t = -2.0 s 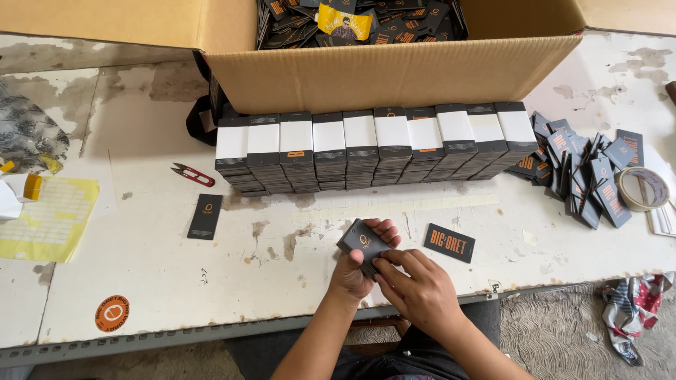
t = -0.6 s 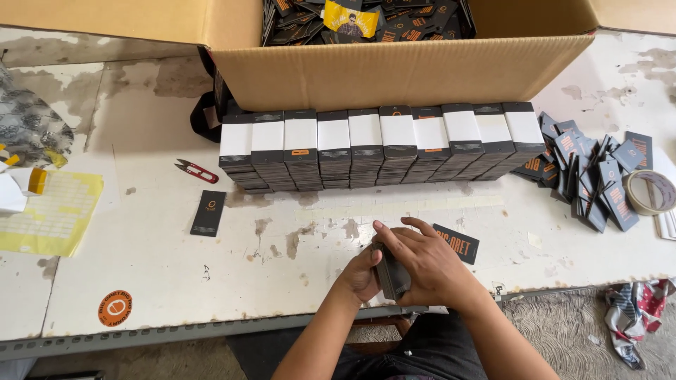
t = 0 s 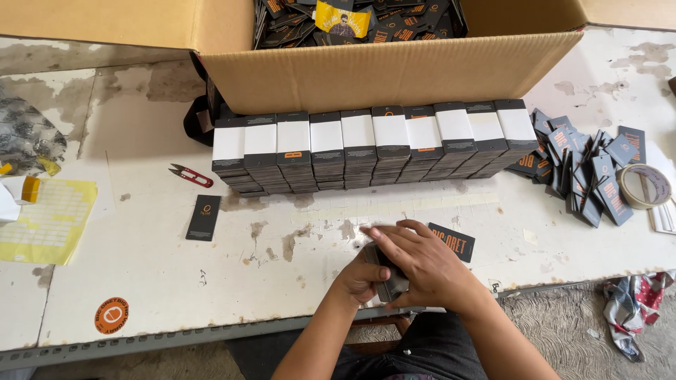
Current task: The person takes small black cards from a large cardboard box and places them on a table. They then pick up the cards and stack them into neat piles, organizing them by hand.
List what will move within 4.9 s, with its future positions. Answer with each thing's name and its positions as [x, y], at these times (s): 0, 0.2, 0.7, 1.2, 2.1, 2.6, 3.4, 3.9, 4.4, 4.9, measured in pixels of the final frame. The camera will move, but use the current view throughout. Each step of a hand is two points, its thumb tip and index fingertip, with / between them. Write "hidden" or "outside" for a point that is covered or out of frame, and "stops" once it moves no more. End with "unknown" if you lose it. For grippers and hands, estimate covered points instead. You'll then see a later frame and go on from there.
stack of black cards: [387, 273] [373, 256] [363, 251] [369, 259] [369, 252] [370, 250] [376, 248] [375, 248] [375, 251] [328, 299]
black card with orange print: [450, 242] [450, 242] [443, 241] [381, 247] [371, 249] hidden hidden hidden hidden hidden
black card with orange print: hidden hidden hidden hidden hidden hidden [570, 184] [592, 182] [454, 238] [313, 254]
left hand: [388, 267]/[408, 242] [369, 256]/[397, 232] [356, 253]/[378, 218] [366, 263]/[389, 226] [368, 253]/[387, 223] [364, 242]/[386, 221] [377, 241]/[391, 222] [376, 242]/[390, 223] [376, 243]/[391, 224] [320, 312]/[348, 270]
right hand: [385, 310]/[369, 227] [414, 284]/[429, 203] [445, 260]/[449, 244] [402, 262]/[398, 254] [380, 278]/[384, 263] [504, 205]/[505, 210] [592, 198]/[588, 199] [610, 196]/[613, 197] [452, 264]/[454, 262] [341, 309]/[325, 271]

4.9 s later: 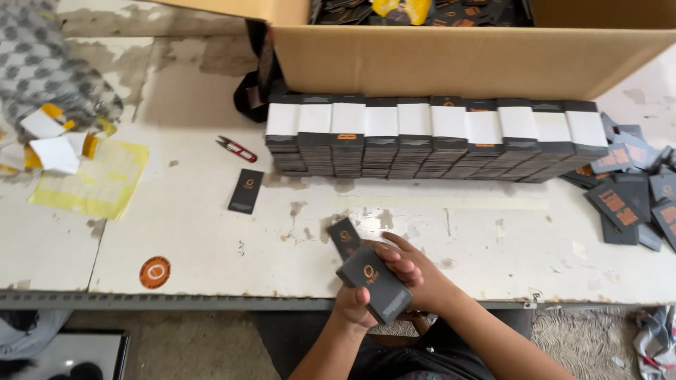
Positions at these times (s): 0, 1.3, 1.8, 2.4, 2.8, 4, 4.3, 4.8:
stack of black cards: [373, 283] [393, 305] [395, 257] [403, 246] [411, 249] [416, 263] [415, 255] [416, 257]
black card with orange print: [346, 240] [245, 190] stops
black card with orange print: [615, 206] [615, 206] [609, 201] [575, 215] [469, 255] hidden hidden hidden
black card with orange print: hidden hidden hidden hidden [620, 213] [620, 213] [620, 213] [589, 216]
left hand: [365, 294]/[395, 257] [389, 315]/[425, 282] [386, 255]/[417, 235] [397, 235]/[418, 224] [414, 238]/[429, 224] [427, 256]/[433, 238] [420, 256]/[434, 239] [421, 255]/[437, 242]
right hand: [375, 296]/[362, 257] [304, 261]/[302, 237] [585, 225]/[602, 214] [594, 220]/[591, 216] [518, 250]/[478, 236] [425, 284]/[428, 261] [523, 219]/[539, 200] [589, 239]/[600, 226]

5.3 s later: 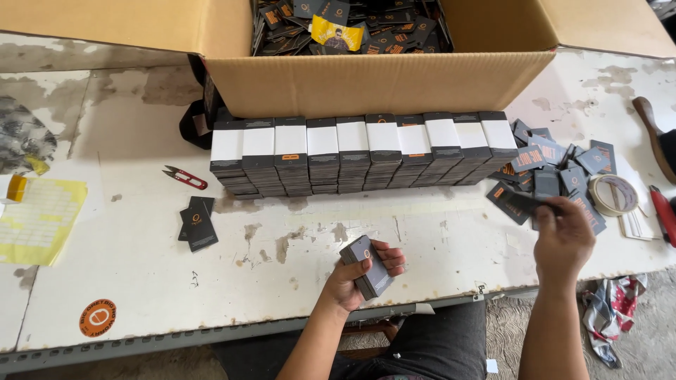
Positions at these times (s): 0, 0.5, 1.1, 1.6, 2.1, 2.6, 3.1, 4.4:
black card with orange print: [527, 203] [388, 271] hidden hidden hidden hidden hidden hidden
black card with orange print: [508, 203] [508, 203] [508, 203] [508, 203] [506, 206] [455, 230] [385, 260] hidden
left hand: [370, 263]/[385, 248] [377, 270]/[388, 253] [379, 265]/[389, 244] [385, 275]/[388, 252] [379, 271]/[393, 253] [376, 267]/[390, 250] [376, 269]/[388, 243] [383, 264]/[389, 253]
right hand: [543, 211]/[549, 203] [379, 258]/[374, 248] [373, 302]/[365, 240] [370, 314]/[359, 233] [501, 222]/[514, 205] [468, 243]/[466, 225] [400, 263]/[400, 260] [365, 300]/[384, 275]

